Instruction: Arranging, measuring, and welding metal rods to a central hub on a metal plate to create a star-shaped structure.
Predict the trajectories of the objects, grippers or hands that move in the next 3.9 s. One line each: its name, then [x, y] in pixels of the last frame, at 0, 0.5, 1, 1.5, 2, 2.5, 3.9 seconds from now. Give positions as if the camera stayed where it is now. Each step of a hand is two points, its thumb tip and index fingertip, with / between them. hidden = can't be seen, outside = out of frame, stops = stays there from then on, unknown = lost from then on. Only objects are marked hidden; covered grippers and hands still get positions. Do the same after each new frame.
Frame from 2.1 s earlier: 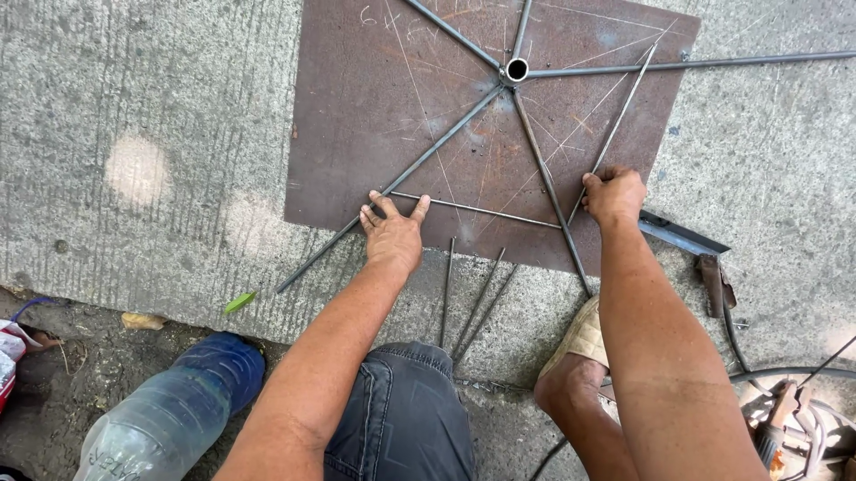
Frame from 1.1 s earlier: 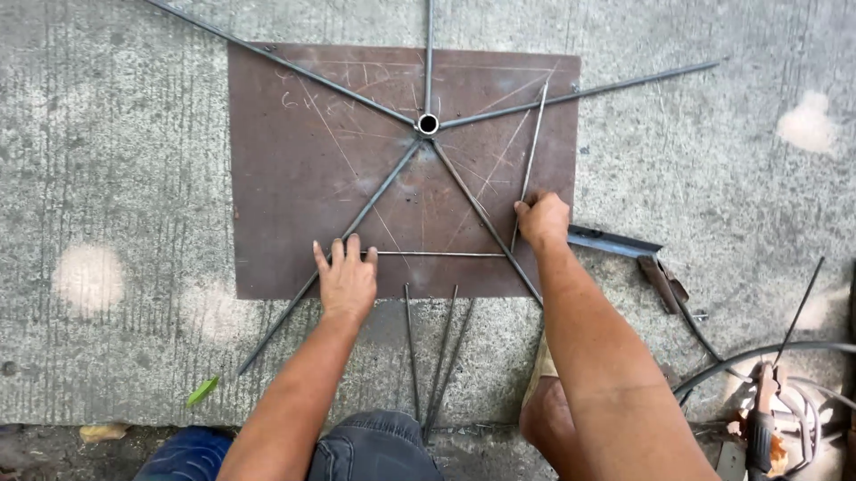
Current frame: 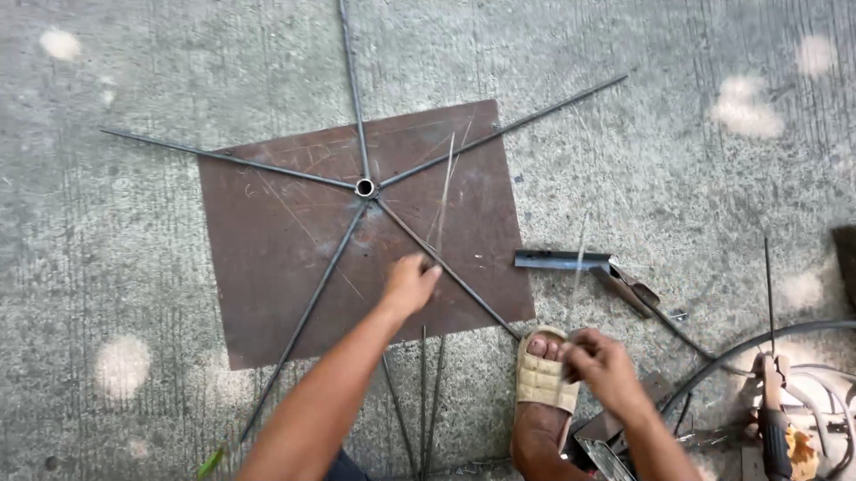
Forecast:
five-spoke metal star frame with pipe hub: [365, 191] [365, 191] [365, 191] [365, 191] [365, 191] [374, 172] [376, 188]
thin short metal rod: [444, 207] [472, 214] [508, 328] [507, 374] [479, 382] stops
thin short metal rod: [576, 287] [529, 328] [492, 312] [513, 350] [533, 413] [512, 375] [512, 375]
left hand: [434, 274]/[426, 273] [462, 257]/[459, 258] [492, 374]/[482, 369] [494, 421]/[481, 421] [395, 318]/[394, 318] [255, 424]/[242, 418] [274, 410]/[255, 402]
right hand: [570, 355]/[565, 357] [522, 368]/[527, 367] [496, 377]/[490, 375] [516, 370]/[512, 362] [529, 382]/[526, 372] [661, 439]/[666, 435] [561, 376]/[569, 361]

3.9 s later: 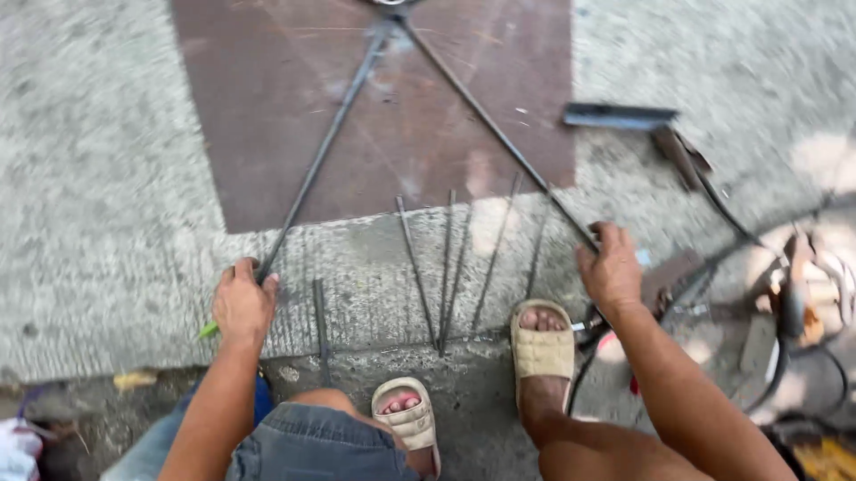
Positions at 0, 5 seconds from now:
five-spoke metal star frame with pipe hub: [391, 8] [373, 128]
left hand: [278, 280]/[257, 271] outside/[836, 372]
right hand: [580, 256]/[591, 242] [828, 336]/[823, 314]

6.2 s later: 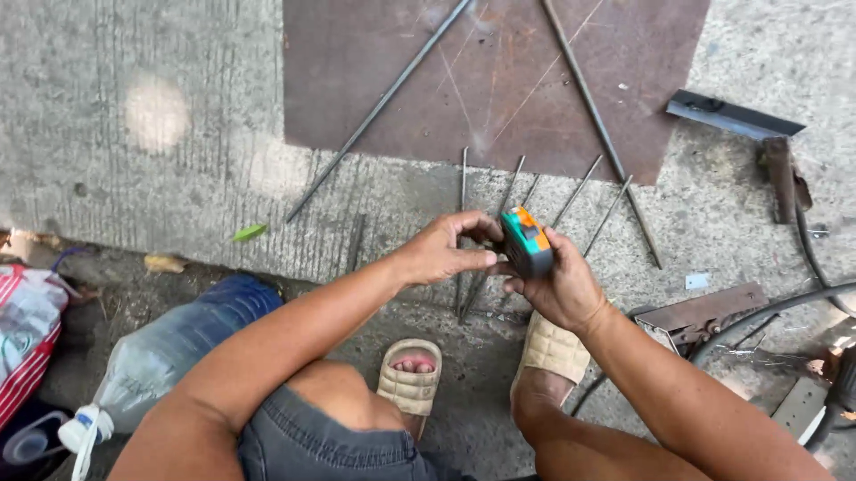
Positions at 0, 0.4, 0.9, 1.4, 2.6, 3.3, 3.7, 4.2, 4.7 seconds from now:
five-spoke metal star frame with pipe hub: [448, 24] [448, 24] [448, 24] [448, 24] [448, 24] outside outside outside outside
tape measure with yellow blade: [527, 242] [506, 278] [588, 269] [704, 293] [683, 391] [690, 353] [707, 336] [754, 283] [754, 266]
left hand: [494, 263]/[498, 236] [487, 280]/[487, 267] [298, 216]/[301, 207] [291, 212]/[292, 209] unknown
right hand: [552, 226]/[510, 226] [495, 296]/[501, 258] [578, 267]/[581, 259] [680, 270]/[697, 271] [671, 365]/[658, 365] [694, 315]/[685, 311] [717, 300]/[705, 298] [764, 244]/[759, 242] [773, 231]/[765, 230]

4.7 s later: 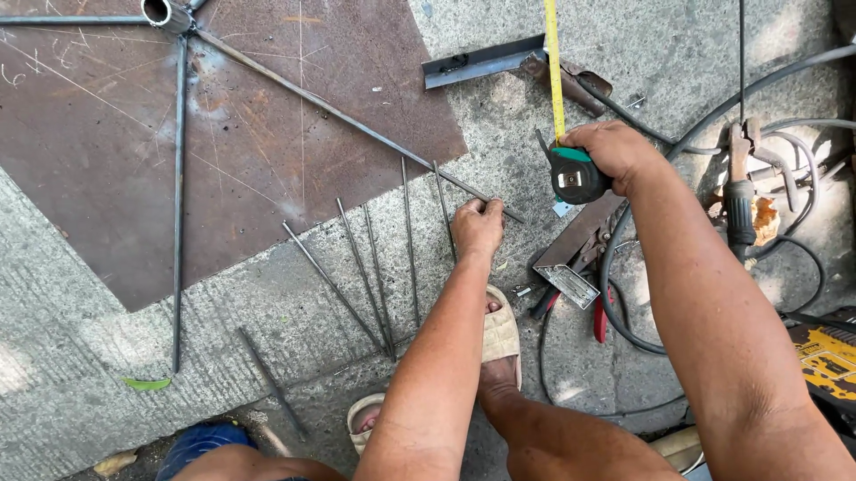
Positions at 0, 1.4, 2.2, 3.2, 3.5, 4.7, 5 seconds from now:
tape measure with yellow blade: [576, 175] [567, 181] [566, 182] [565, 167] [563, 169] [561, 279] [542, 280]
right hand: [568, 137]/[566, 137] [561, 146]/[557, 145] [559, 149]/[554, 148] [555, 129]/[553, 129] [553, 134]/[552, 133] [547, 243]/[540, 242] [530, 247]/[524, 252]

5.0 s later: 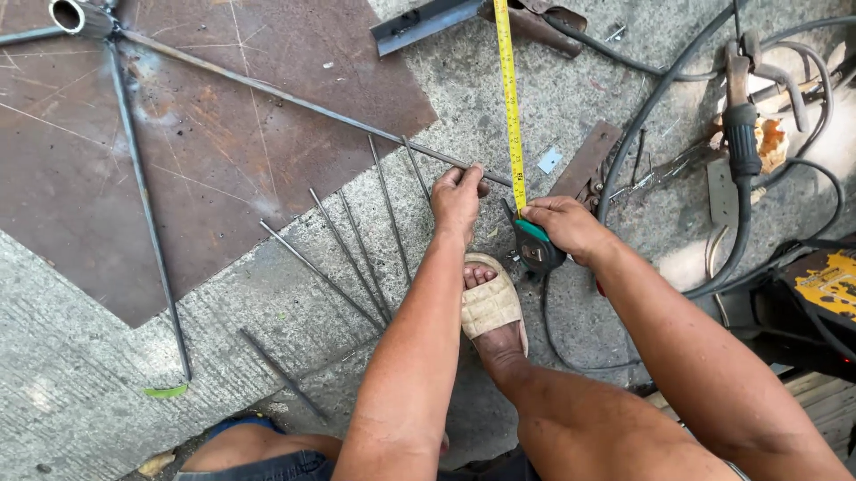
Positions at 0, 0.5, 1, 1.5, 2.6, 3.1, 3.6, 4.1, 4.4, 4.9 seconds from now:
five-spoke metal star frame with pipe hub: [88, 20] [72, 1] [45, 7] outside outside outside outside stops
tape measure with yellow blade: [538, 246] [532, 251] [525, 258] [532, 255] [528, 212] [427, 150] [295, 42] [309, 64] [310, 70] [311, 59]
left hand: [478, 168]/[483, 175] [482, 165]/[485, 176] [484, 156]/[488, 169] [476, 158]/[479, 171] [299, 297]/[312, 304] [120, 418]/[122, 418] [216, 288]/[173, 284] [222, 281]/[177, 280] stops
right hand: [522, 213]/[517, 219] [520, 217]/[512, 222] [511, 221]/[501, 224] [516, 221]/[508, 229] [510, 189]/[510, 189] [399, 131]/[402, 128] [246, 29]/[267, 20] [263, 52]/[279, 46] [266, 51]/[274, 49] [266, 45]/[273, 40]

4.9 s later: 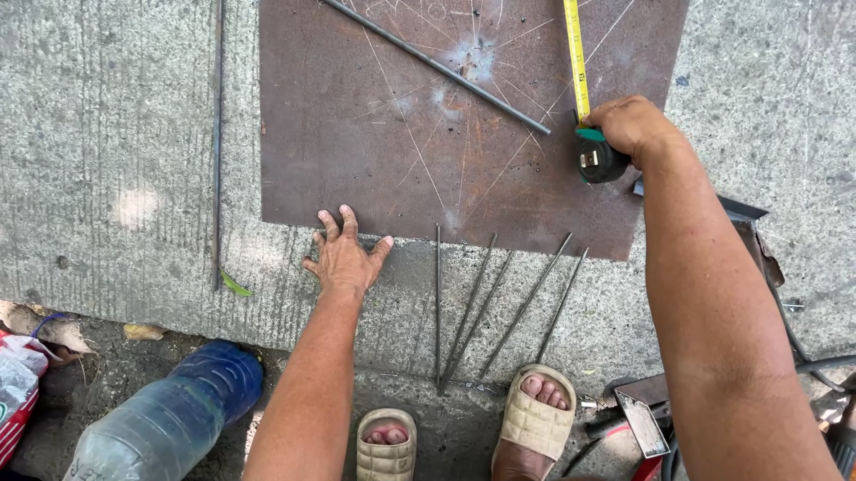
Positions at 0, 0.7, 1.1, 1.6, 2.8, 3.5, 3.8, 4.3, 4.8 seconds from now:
five-spoke metal star frame with pipe hub: [337, 8] [337, 8] [337, 8] [337, 8] [360, 21] [156, 3] [133, 34] stops
tape measure with yellow blade: [601, 155] [597, 156] [589, 165] [568, 195] [652, 308] [654, 242] [630, 238] [549, 175] [556, 174]
left hand: [387, 241]/[346, 211] [388, 242]/[347, 212] [390, 239]/[347, 211] [397, 239]/[352, 208] [519, 111]/[499, 113] [230, 317]/[225, 315] [263, 248]/[241, 241] [378, 225]/[342, 189] [379, 226]/[342, 191]
right hand: [582, 124]/[584, 123] [584, 125]/[583, 125] [574, 138]/[573, 143] [552, 161]/[550, 168] [652, 266]/[637, 278] [634, 211]/[639, 206] [610, 206]/[616, 196] [531, 143]/[528, 144] [539, 144]/[535, 146]

